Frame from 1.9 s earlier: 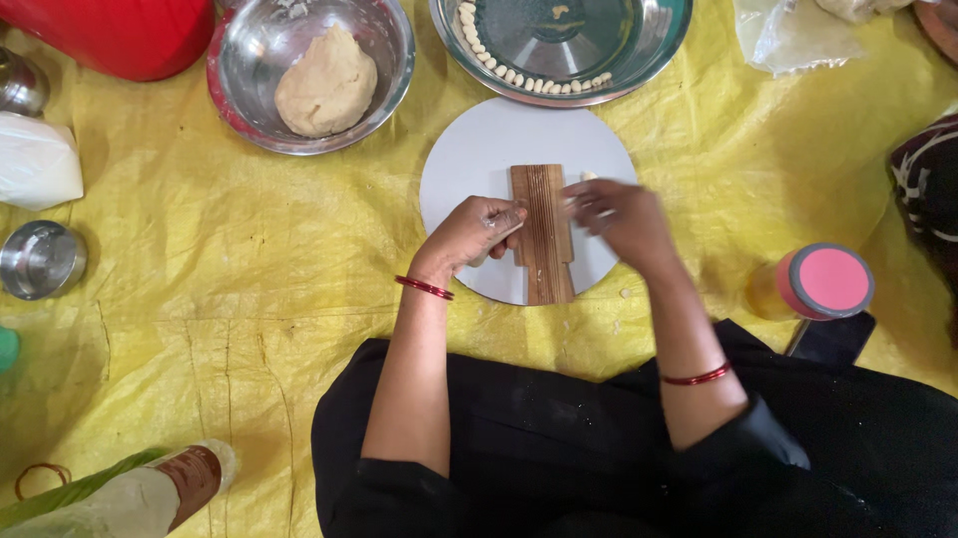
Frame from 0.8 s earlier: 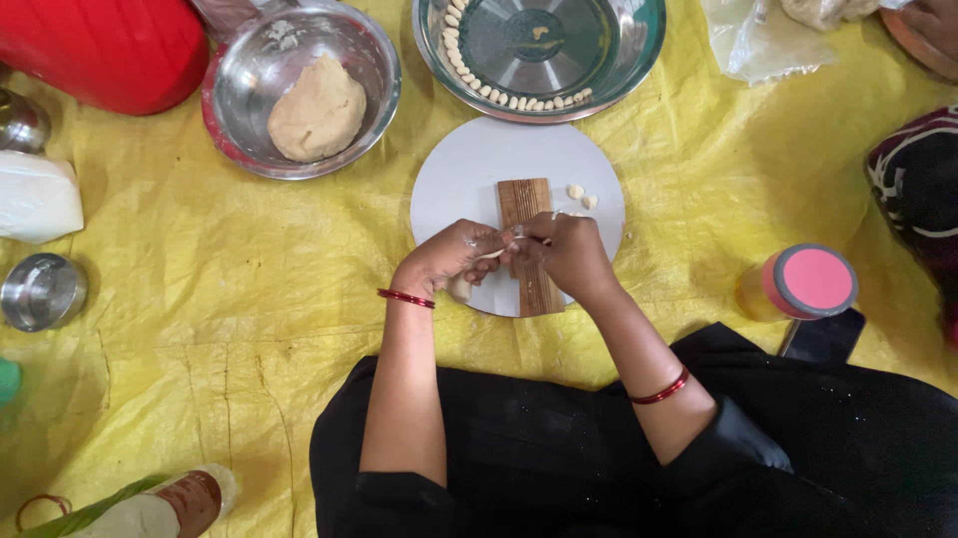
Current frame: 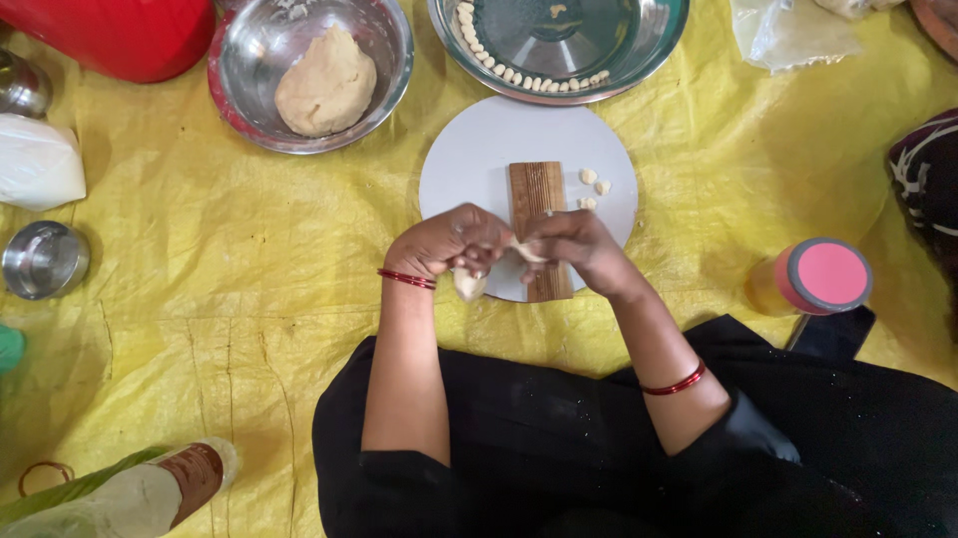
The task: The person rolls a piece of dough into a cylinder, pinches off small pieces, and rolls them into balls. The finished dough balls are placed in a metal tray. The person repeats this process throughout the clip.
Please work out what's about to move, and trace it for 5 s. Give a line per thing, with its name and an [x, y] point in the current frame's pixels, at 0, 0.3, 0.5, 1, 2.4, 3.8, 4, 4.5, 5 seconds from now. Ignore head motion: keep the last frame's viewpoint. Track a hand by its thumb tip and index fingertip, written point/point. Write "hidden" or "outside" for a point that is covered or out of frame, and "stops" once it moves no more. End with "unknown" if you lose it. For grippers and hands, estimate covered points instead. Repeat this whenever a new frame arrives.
elongated dough roll: [472, 279] [468, 223] [463, 220] [454, 211] stops
small dough piece: [527, 251] [608, 177] [590, 169] hidden hidden [516, 249] [510, 248] [562, 186] [535, 201]
left hand: [496, 222]/[499, 238] [459, 178]/[442, 156] [438, 170]/[442, 150] [466, 169]/[503, 143] [527, 220]/[577, 193] [476, 184]/[539, 183] [458, 181]/[535, 157] [526, 203]/[493, 176] [526, 240]/[506, 191]
right hand: [544, 240]/[539, 257] [646, 174]/[601, 184] [606, 173]/[583, 174] [519, 242]/[503, 204] [471, 266]/[461, 192] [559, 235]/[508, 164] [530, 223]/[525, 198] [559, 192]/[557, 186] [539, 199]/[551, 178]

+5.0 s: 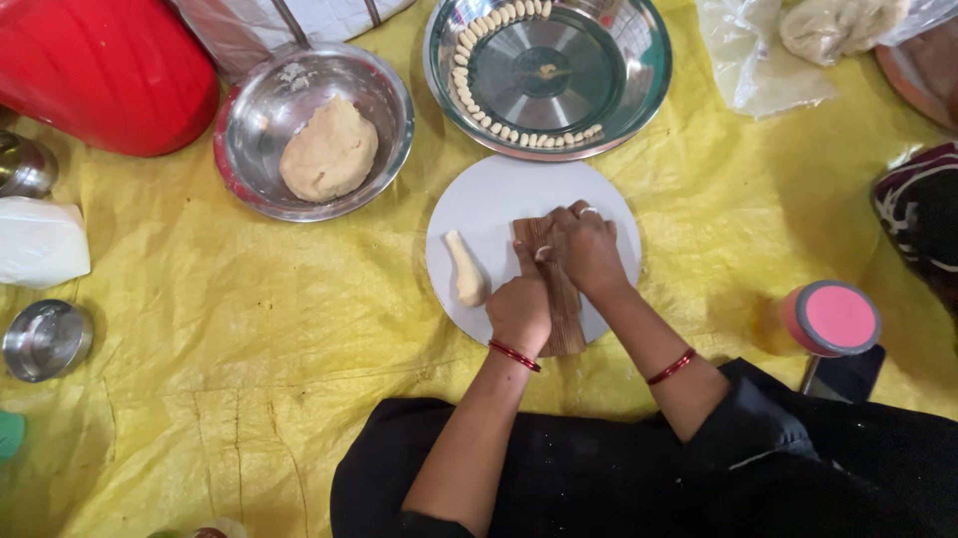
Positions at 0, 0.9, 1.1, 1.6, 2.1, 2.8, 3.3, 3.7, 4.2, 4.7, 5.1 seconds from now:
small dough piece: [542, 253] [602, 121] [601, 124] [599, 130] [584, 140] [601, 133] [614, 118] stops
left hand: [534, 287]/[512, 241] [546, 298]/[509, 241] [551, 309]/[510, 242] [550, 310]/[507, 244] [554, 316]/[507, 244] [552, 312]/[507, 245] [542, 288]/[514, 243] [527, 247]/[577, 234] [526, 267]/[542, 227] [522, 257]/[584, 210] [495, 247]/[566, 196]
right hand: [545, 247]/[555, 227] [607, 125]/[613, 119] [608, 121]/[614, 115] [603, 119]/[614, 115] [589, 137]/[595, 135] [614, 130]/[606, 127] [608, 243]/[616, 230] [547, 300]/[558, 273] [511, 331]/[510, 238] [521, 370]/[509, 259] [521, 257]/[566, 195]

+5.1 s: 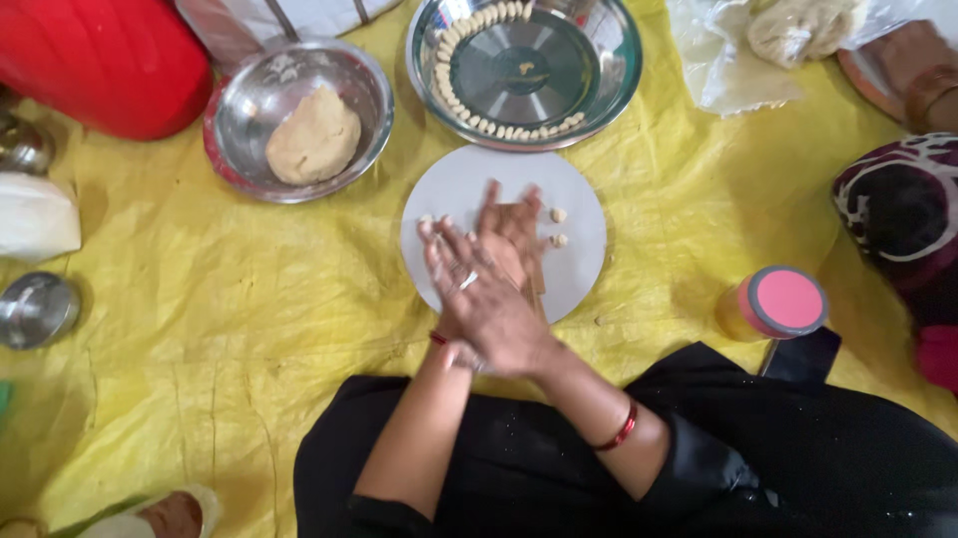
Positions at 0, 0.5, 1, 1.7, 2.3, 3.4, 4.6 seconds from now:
small dough piece: hidden hidden hidden [485, 294] [458, 280] [498, 236] [571, 126]
left hand: [441, 228]/[507, 184] [425, 232]/[485, 192] [464, 240]/[519, 200] [435, 233]/[499, 219] [402, 210]/[443, 192] [500, 295]/[469, 247] [509, 303]/[469, 238]
right hand: [464, 237]/[508, 184] [457, 290]/[464, 220] [460, 308]/[455, 212] [516, 260]/[480, 211] [475, 272]/[471, 272] [500, 234]/[508, 209] [572, 134]/[595, 112]

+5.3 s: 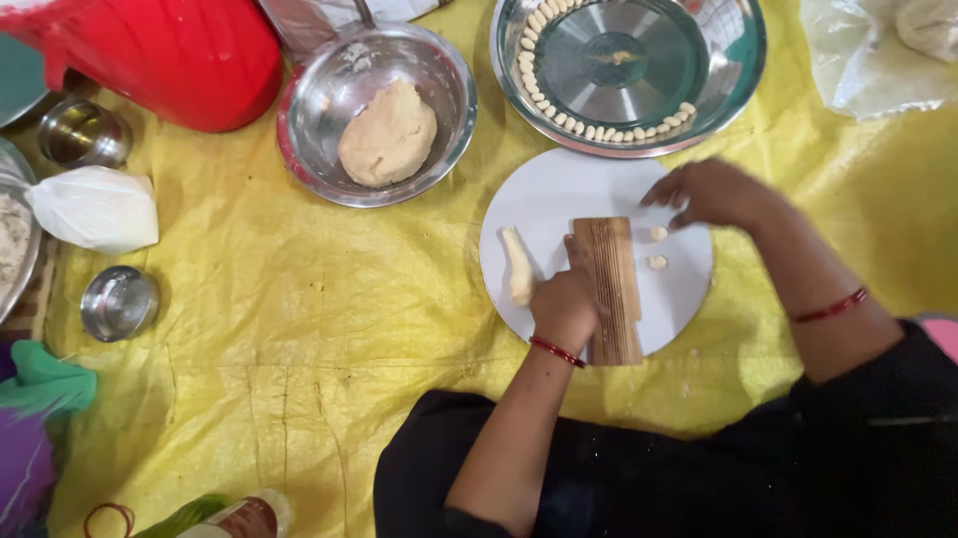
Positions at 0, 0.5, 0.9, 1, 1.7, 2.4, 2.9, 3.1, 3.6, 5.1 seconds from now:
small dough piece: [657, 233] [594, 287] hidden hidden hidden hidden hidden hidden [550, 304] [592, 258]
left hand: [596, 299]/[561, 239] [540, 224]/[592, 201] [523, 252]/[574, 213] [521, 251]/[573, 211] [514, 243]/[573, 199] [551, 255]/[604, 222] [531, 240]/[625, 250] [518, 235]/[590, 269] [480, 227]/[549, 191] [582, 299]/[555, 251]
right hand: [675, 219]/[655, 199] [561, 299]/[566, 244] [553, 355]/[552, 239] [544, 360]/[543, 243] [543, 330]/[549, 239] [549, 330]/[564, 228] [534, 372]/[533, 267] [537, 345]/[525, 260] [552, 317]/[558, 292] [590, 250]/[603, 215]

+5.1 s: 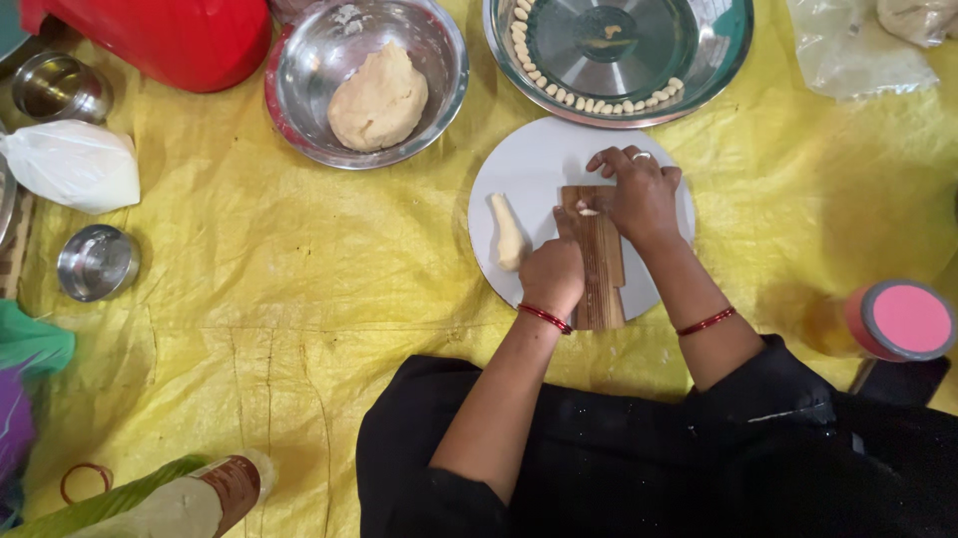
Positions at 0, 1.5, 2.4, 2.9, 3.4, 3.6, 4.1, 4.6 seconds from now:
small dough piece: [585, 209] [693, 60] stops
small dough piece: [642, 221] [642, 221] hidden hidden hidden hidden hidden [565, 267]
left hand: [574, 256]/[548, 209] [590, 268]/[553, 202] [518, 186]/[562, 168] [573, 208]/[620, 188] [527, 211]/[585, 158] [542, 203]/[608, 172] [528, 199]/[620, 231] [509, 186]/[587, 157]
right hand: [582, 206]/[596, 170] [692, 62]/[698, 61] [534, 255]/[538, 179] [548, 226]/[549, 144] [523, 285]/[533, 175] [507, 285]/[521, 186] [527, 314]/[521, 221] [582, 271]/[577, 245]

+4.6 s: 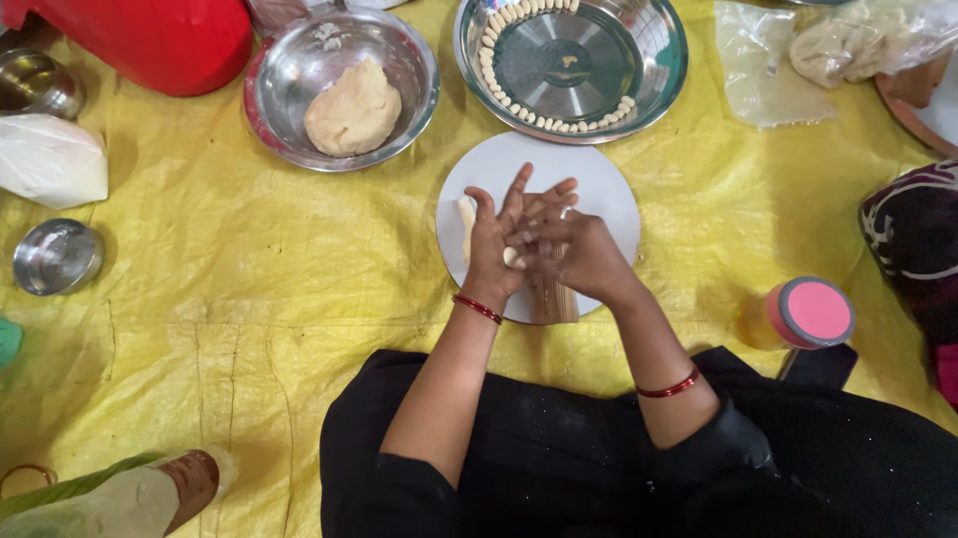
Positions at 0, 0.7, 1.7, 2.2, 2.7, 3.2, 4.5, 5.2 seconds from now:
elongated dough roll: [465, 227] [465, 227] [465, 227] [465, 227] [465, 227] hidden [501, 286] [495, 289]
small dough piece: [512, 257] [551, 231] [552, 203] [642, 71] [631, 89] [640, 90] stops
left hand: [463, 187]/[533, 165] [537, 253]/[513, 212] [540, 260]/[512, 217] [555, 278]/[517, 218] [550, 273]/[515, 214] [503, 234]/[461, 195] [547, 246]/[548, 263] [541, 254]/[537, 271]
right hand: [528, 264]/[523, 241] [549, 237]/[561, 220] [556, 211]/[559, 189] [647, 80]/[657, 71] [641, 85]/[669, 70] [659, 195]/[659, 190] [554, 256]/[548, 241] [553, 265]/[542, 248]

